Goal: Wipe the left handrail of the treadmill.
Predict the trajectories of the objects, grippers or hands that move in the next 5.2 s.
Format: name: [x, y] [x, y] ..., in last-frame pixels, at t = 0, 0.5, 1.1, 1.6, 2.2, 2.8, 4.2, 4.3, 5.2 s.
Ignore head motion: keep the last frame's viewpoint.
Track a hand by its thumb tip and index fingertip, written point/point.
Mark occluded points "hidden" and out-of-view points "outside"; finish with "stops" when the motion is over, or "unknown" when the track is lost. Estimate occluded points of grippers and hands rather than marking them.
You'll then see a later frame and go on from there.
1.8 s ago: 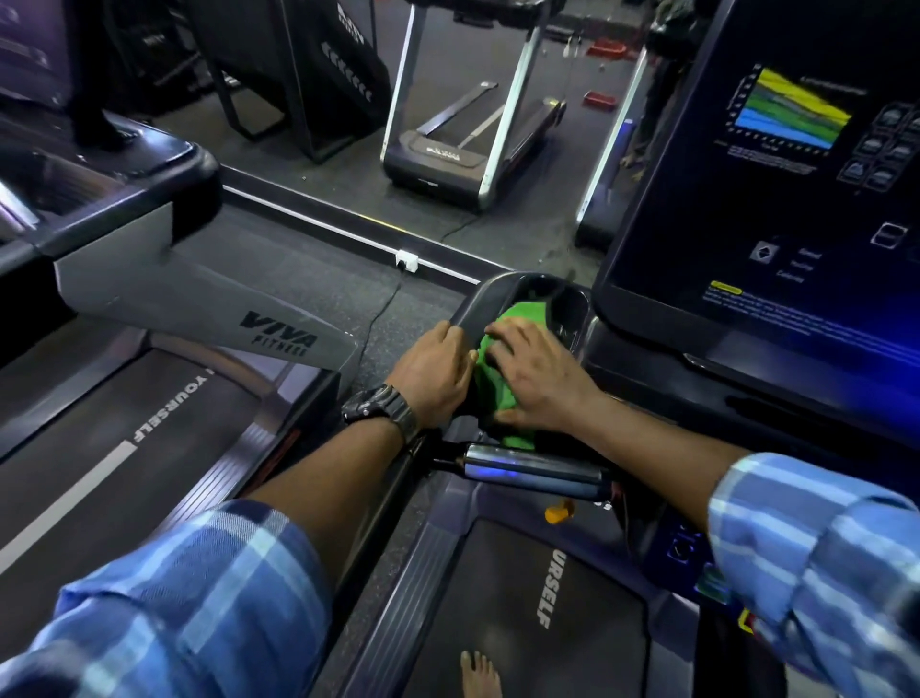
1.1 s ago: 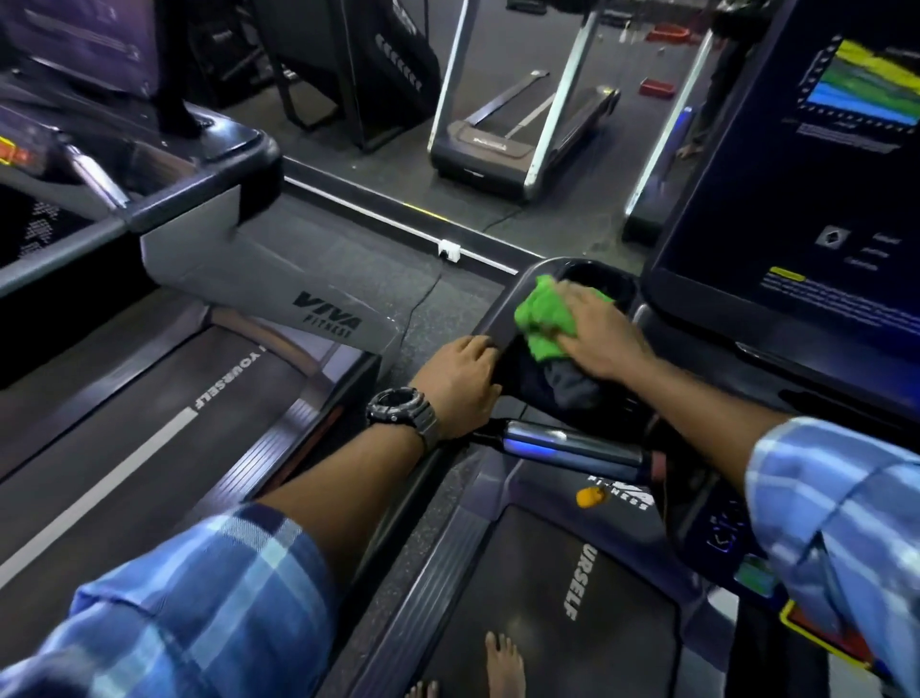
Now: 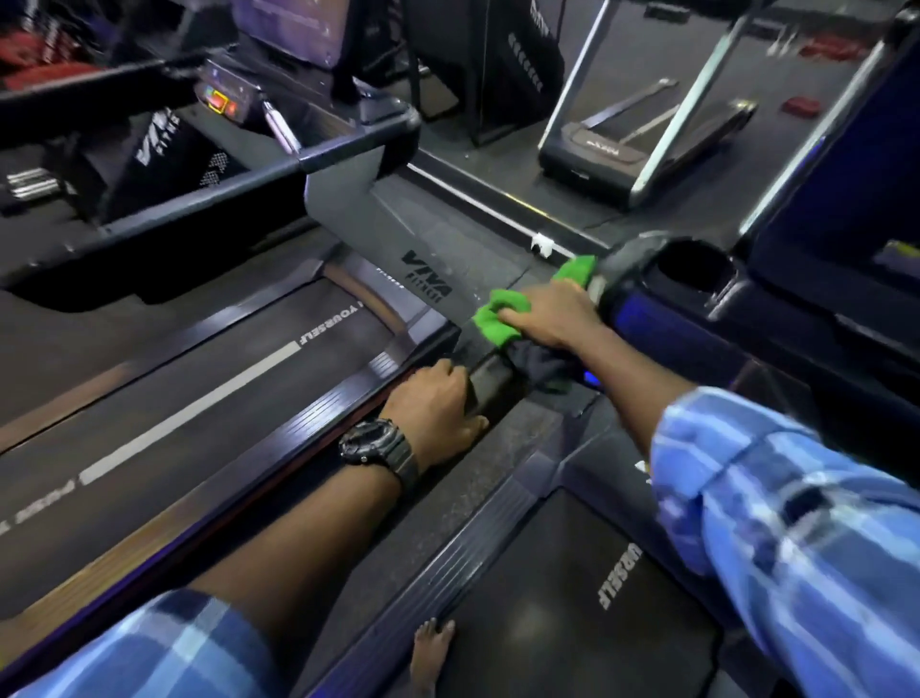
green and dark grey cleaning cloth: [529, 319] [489, 352] [467, 384] [488, 395] [500, 404] [506, 383] [372, 481] [420, 453] [357, 478]
left hand: [485, 418]/[457, 389] [463, 458]/[434, 440] [435, 459]/[422, 460] [429, 460]/[422, 475] [438, 442]/[415, 470] [430, 447]/[417, 464] [320, 560]/[315, 568] [322, 560]/[323, 556] [278, 606]/[286, 585]
right hand: [497, 312]/[522, 310] [457, 352]/[455, 312] [441, 410]/[437, 372] [466, 389]/[502, 380] [523, 376]/[514, 378] [503, 372]/[531, 368] [367, 513]/[340, 472] [420, 456]/[405, 421] [338, 477]/[350, 447]

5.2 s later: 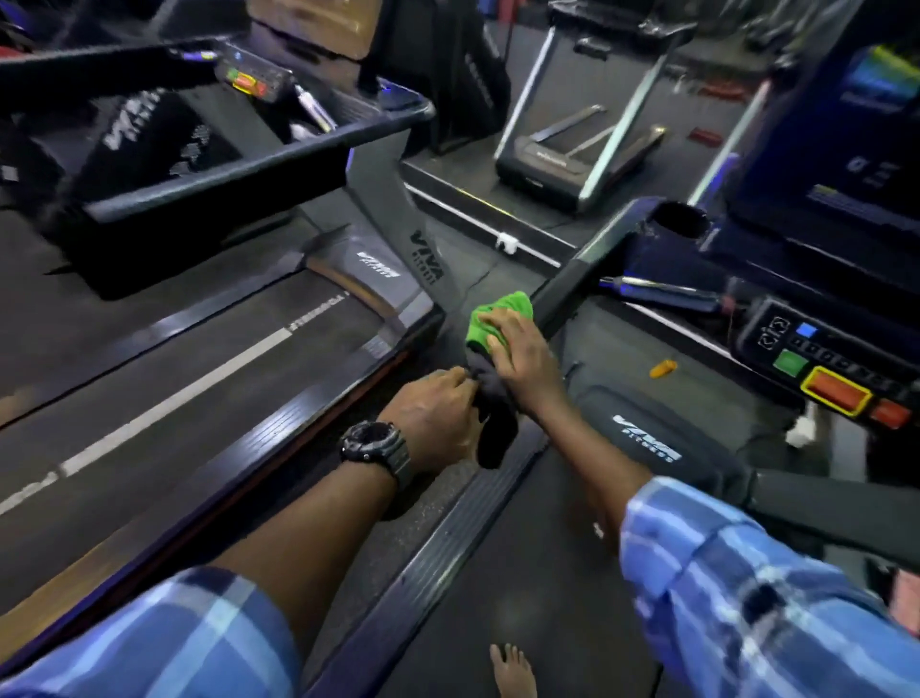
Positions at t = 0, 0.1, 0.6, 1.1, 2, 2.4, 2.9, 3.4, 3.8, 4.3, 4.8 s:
green and dark grey cleaning cloth: [493, 345] [496, 350] [504, 410] [506, 435] [500, 389] [418, 403] [395, 412] [399, 461] [396, 434] [411, 409] [355, 450]
left hand: [479, 408]/[465, 409] [464, 408]/[459, 396] [473, 391]/[469, 391] [480, 358]/[465, 372] [530, 346]/[507, 355] [504, 338]/[491, 382] [504, 333]/[504, 348] [507, 325]/[502, 365] [509, 324]/[499, 369] [504, 345]/[509, 356] [498, 368]/[512, 362]
right hand: [485, 340]/[480, 327] [462, 343]/[460, 339] [483, 396]/[497, 375] [460, 436]/[476, 430] [481, 373]/[516, 366] [386, 421]/[436, 372] [353, 416]/[425, 372] [423, 386]/[470, 372] [370, 426]/[469, 428] [393, 375]/[462, 382] [356, 461]/[434, 433]

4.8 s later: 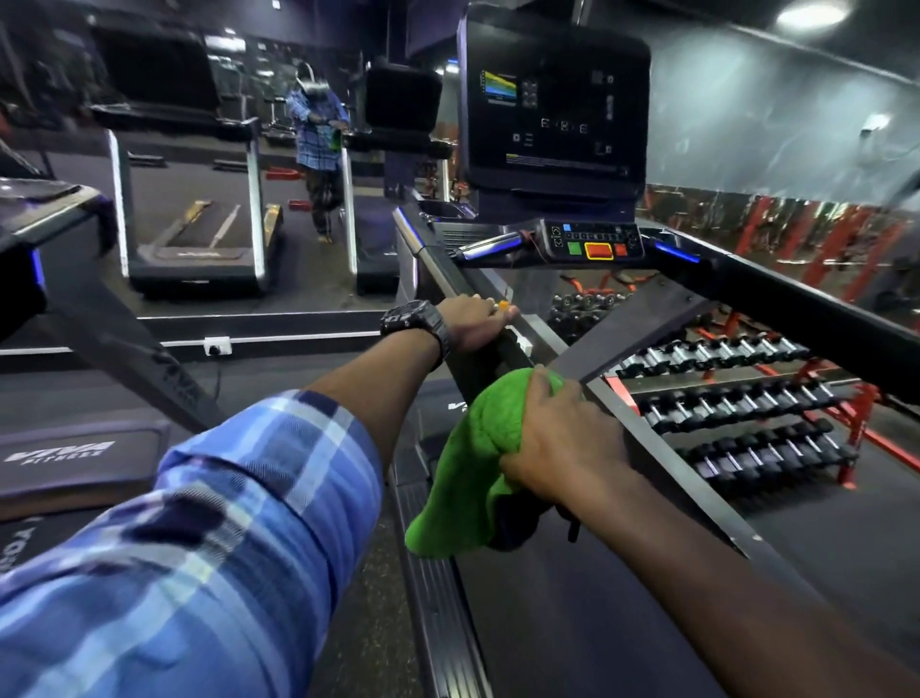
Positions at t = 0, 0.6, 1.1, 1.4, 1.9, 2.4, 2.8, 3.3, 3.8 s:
green and dark grey cleaning cloth: [482, 461] [484, 443] [473, 399] [513, 429] [533, 337] [523, 363] [525, 405] [507, 398] [456, 316]
left hand: [512, 307]/[493, 314] [507, 301]/[484, 317] [496, 286]/[486, 301] [503, 294]/[485, 307] [498, 299]/[480, 310] [496, 297]/[477, 314] [489, 314]/[498, 314] [463, 293]/[472, 299] [424, 240]/[431, 258]
right hand: [500, 460]/[547, 364] [498, 416]/[524, 347] [503, 363]/[498, 354] [555, 404]/[533, 393] [559, 321]/[544, 246] [471, 429]/[475, 379] [509, 499]/[472, 408] [489, 477]/[499, 457] [429, 361]/[435, 347]

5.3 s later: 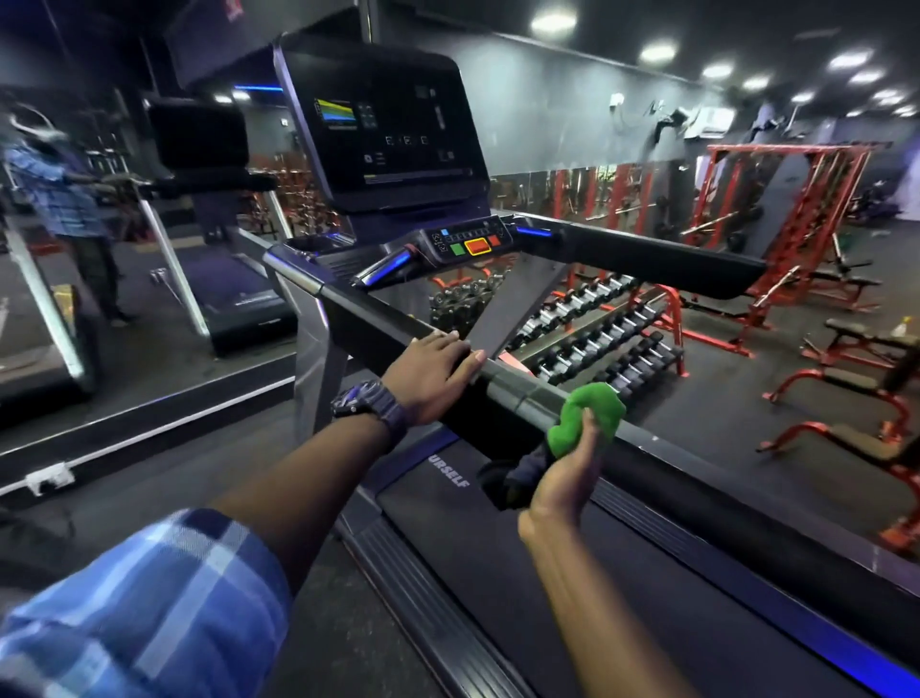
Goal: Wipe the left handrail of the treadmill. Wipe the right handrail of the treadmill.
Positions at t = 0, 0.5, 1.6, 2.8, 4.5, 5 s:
green and dark grey cleaning cloth: [561, 439] [523, 478] [514, 395] hidden outside outside
left hand: [481, 353]/[469, 350] [475, 365]/[465, 341] [498, 402]/[476, 372] unknown
right hand: [591, 408]/[573, 410] [552, 428]/[520, 443] [490, 380]/[493, 376] unknown

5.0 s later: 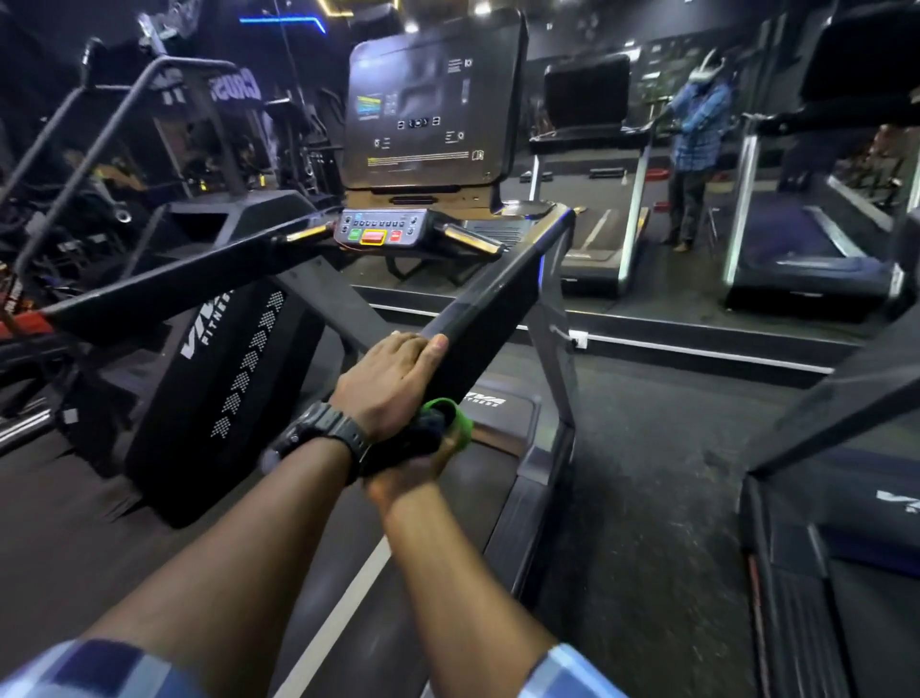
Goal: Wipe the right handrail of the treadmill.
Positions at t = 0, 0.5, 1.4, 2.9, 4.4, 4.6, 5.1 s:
green and dark grey cleaning cloth: [455, 365] [476, 330] [499, 305] [522, 295] [475, 301] [427, 334] [473, 363]
left hand: [439, 339]/[435, 345] [453, 350]/[424, 323] [491, 339]/[439, 353] [512, 315]/[477, 307] [455, 285]/[491, 280] [460, 300]/[489, 279] [447, 279]/[480, 285]

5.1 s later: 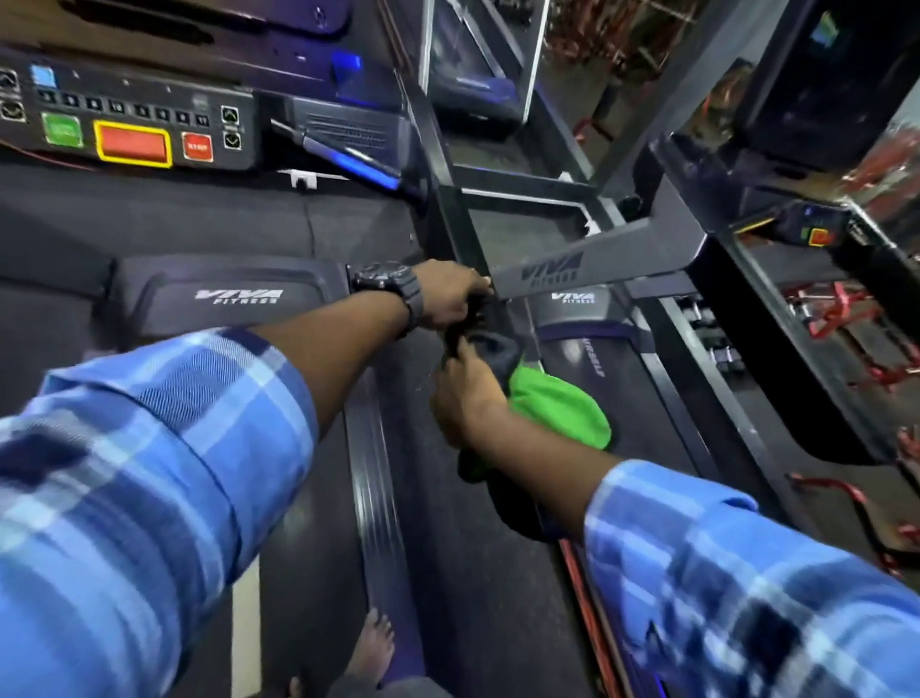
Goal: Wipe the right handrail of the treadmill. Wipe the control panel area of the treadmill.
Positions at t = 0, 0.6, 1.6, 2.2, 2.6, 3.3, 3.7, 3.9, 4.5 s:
green and dark grey cleaning cloth: [532, 400] [508, 349] [480, 259] [409, 210] [412, 158] [355, 171] [333, 146] [351, 167] [367, 132]
left hand: [466, 305]/[486, 296] [471, 280]/[489, 275] [430, 207]/[464, 206] [393, 178]/[421, 156] [351, 150]/[327, 138] [311, 128]/[299, 93] [318, 105]/[312, 84] [315, 78]/[316, 81] [318, 68]/[306, 78]
right hand: [449, 407]/[452, 391] [433, 332]/[443, 336] [415, 249]/[417, 246] [417, 229]/[400, 201] [371, 107]/[389, 107] [305, 100]/[317, 140] [308, 119]/[336, 130] [343, 213]/[339, 144] [368, 111]/[413, 82]

